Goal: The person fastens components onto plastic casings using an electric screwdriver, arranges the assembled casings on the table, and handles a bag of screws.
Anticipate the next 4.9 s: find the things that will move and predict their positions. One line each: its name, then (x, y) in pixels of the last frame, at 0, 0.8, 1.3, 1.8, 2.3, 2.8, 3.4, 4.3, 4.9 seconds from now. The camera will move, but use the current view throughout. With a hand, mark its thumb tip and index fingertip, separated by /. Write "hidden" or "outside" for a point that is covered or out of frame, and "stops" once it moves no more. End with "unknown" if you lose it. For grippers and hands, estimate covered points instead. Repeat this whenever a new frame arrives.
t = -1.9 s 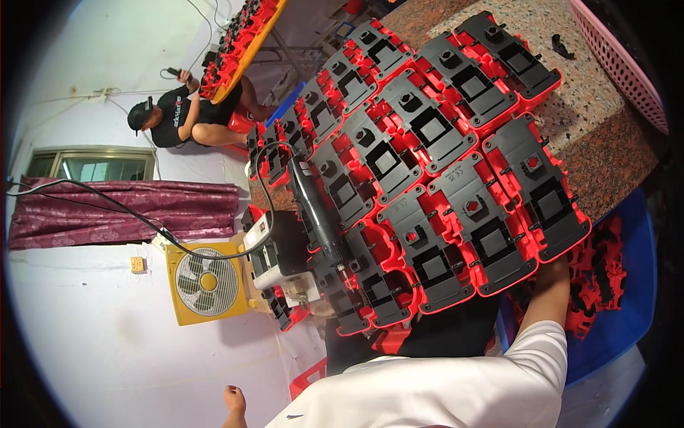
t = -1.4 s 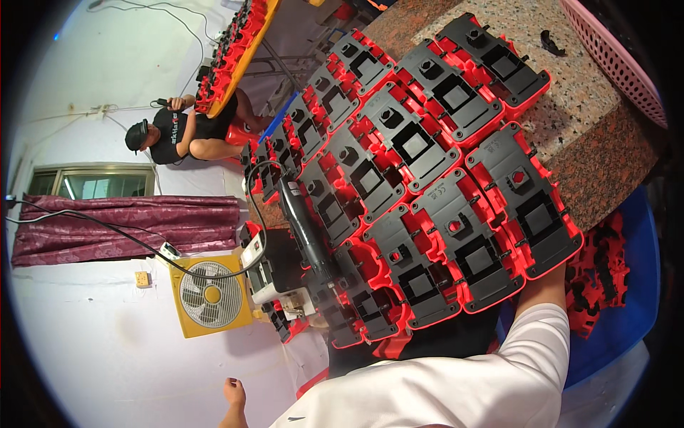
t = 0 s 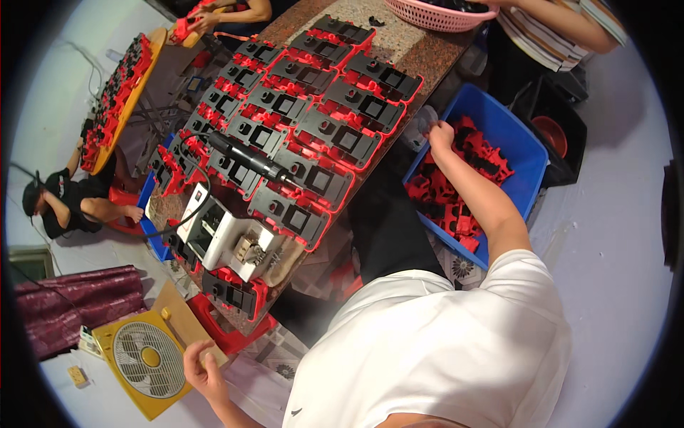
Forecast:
clear plastic bag of screws: (419, 126) (439, 252) (277, 315) (257, 295) (281, 243) (256, 283) (259, 284) (233, 241) (209, 232)
left hand: (209, 355)/(204, 346) (358, 228)/(414, 234) (237, 300)/(257, 259) (224, 292)/(235, 262) (241, 282)/(253, 254) (235, 283)/(253, 247) (245, 280)/(259, 253) (260, 256)/(288, 215) (219, 251)/(254, 202)
right hand: (429, 120)/(426, 125) (557, 252)/(535, 224) (237, 331)/(242, 331) (192, 295)/(179, 265) (113, 319)/(112, 281) (202, 290)/(211, 278) (234, 336)/(270, 314) (146, 211)/(178, 213) (143, 203)/(168, 196)

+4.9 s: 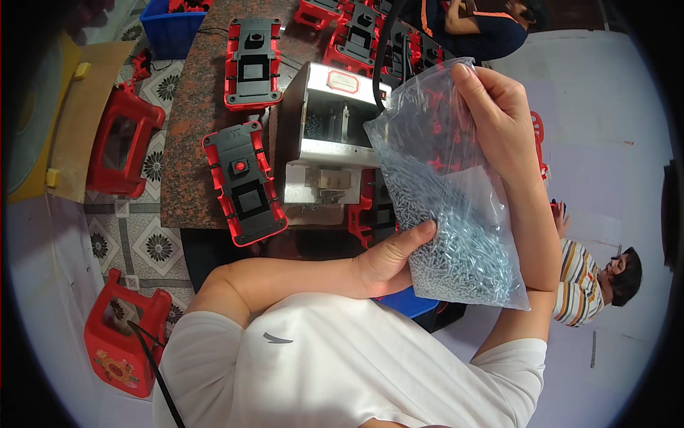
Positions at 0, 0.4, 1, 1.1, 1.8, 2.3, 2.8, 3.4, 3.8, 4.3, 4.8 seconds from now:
clear plastic bag of screws: (445, 195) (441, 194) (435, 201) (434, 202) (423, 198) (407, 191) (412, 184) (416, 196) (415, 204) (435, 223) (480, 277)
left hand: (432, 218)/(466, 223) (435, 224)/(465, 228) (430, 231)/(459, 234) (426, 227)/(454, 234) (424, 243)/(446, 223) (407, 222)/(439, 218) (416, 227)/(442, 212) (418, 233)/(422, 210) (411, 226)/(416, 218) (418, 253)/(412, 223) (434, 294)/(447, 222)
right hand: (456, 65)/(458, 108) (450, 72)/(454, 112) (453, 88)/(454, 121) (438, 93)/(442, 123) (463, 84)/(463, 121) (403, 69)/(421, 100) (426, 68)/(437, 101) (477, 141)/(463, 158) (475, 136)/(463, 154) (527, 218)/(498, 217) (557, 288)/(542, 293)

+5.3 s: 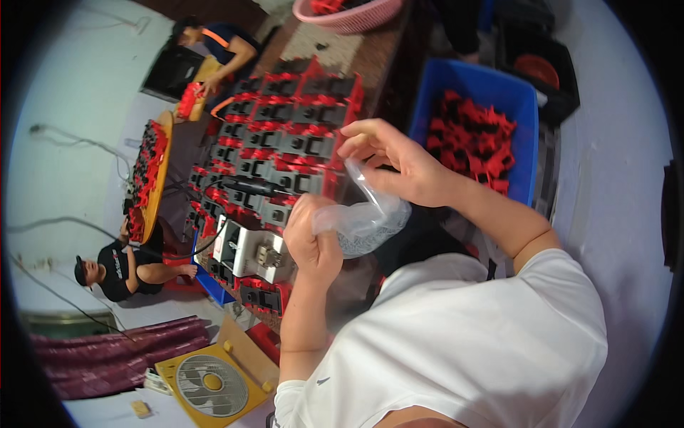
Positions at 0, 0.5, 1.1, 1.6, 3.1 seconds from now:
clear plastic bag of screws: (366, 219) (415, 180) (394, 135) (409, 116) hidden
left hand: (326, 216)/(332, 213) (408, 177)/(406, 161) (357, 202)/(361, 191) (367, 232)/(369, 223) (351, 314)/(349, 311)
right hand: (367, 188)/(349, 149) (402, 184)/(395, 173) (401, 123)/(401, 125) (404, 125)/(406, 126) (376, 151)/(373, 149)

